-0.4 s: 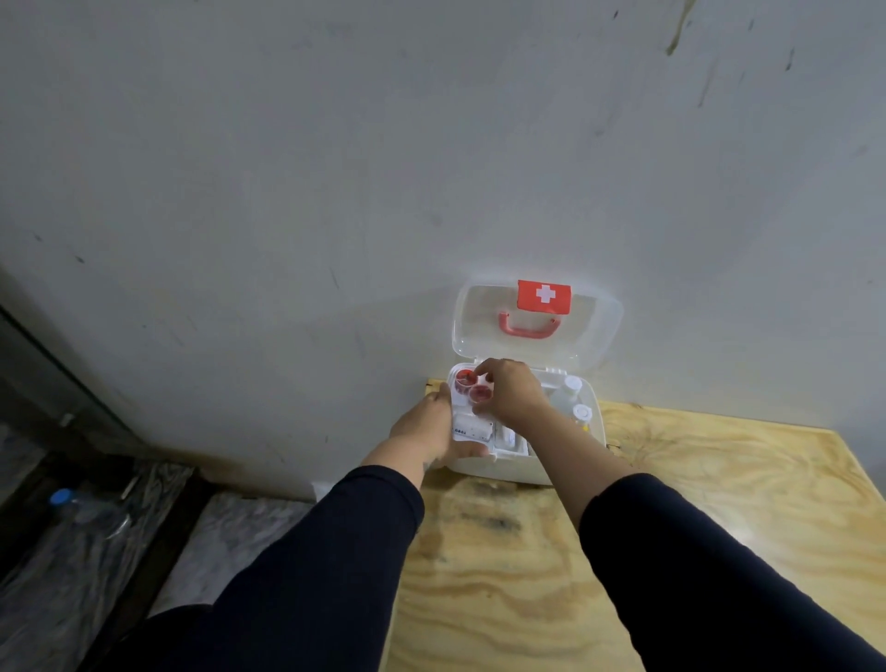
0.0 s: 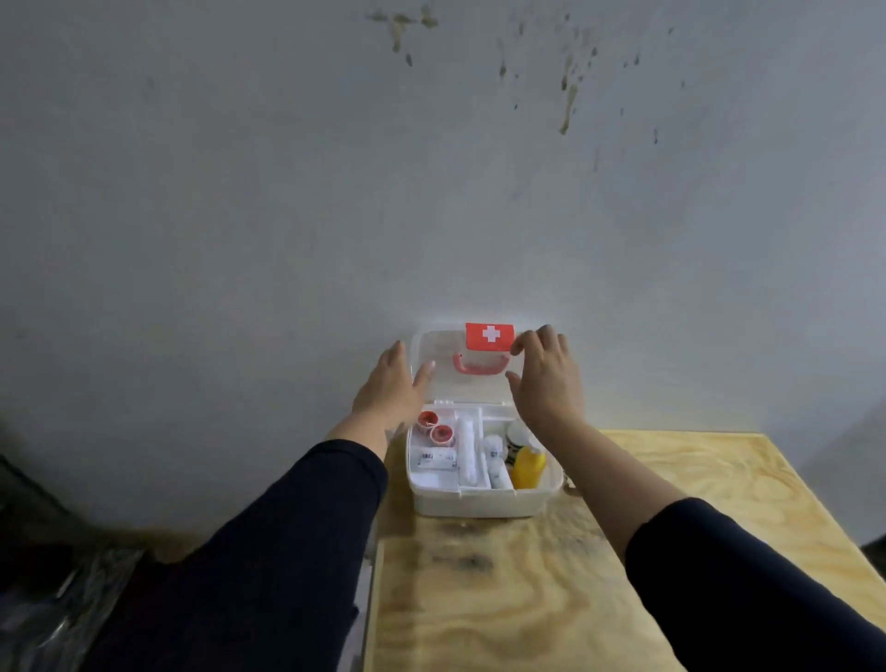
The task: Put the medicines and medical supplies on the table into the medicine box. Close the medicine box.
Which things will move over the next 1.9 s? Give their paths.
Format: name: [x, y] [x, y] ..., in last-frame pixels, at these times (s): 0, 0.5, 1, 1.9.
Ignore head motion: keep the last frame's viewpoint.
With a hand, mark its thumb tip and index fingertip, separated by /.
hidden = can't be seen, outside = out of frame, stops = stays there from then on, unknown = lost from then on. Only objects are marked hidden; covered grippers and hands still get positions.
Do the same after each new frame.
clear medicine box lid with red handle and latch: [479, 362] [479, 366] [487, 437] [476, 425]
left hand: [431, 359]/[399, 337] [441, 355]/[412, 340] [463, 474]/[413, 431] [472, 462]/[464, 403]
right hand: [514, 369]/[516, 344] [518, 366]/[516, 340] [521, 502]/[524, 471] [496, 468]/[506, 414]

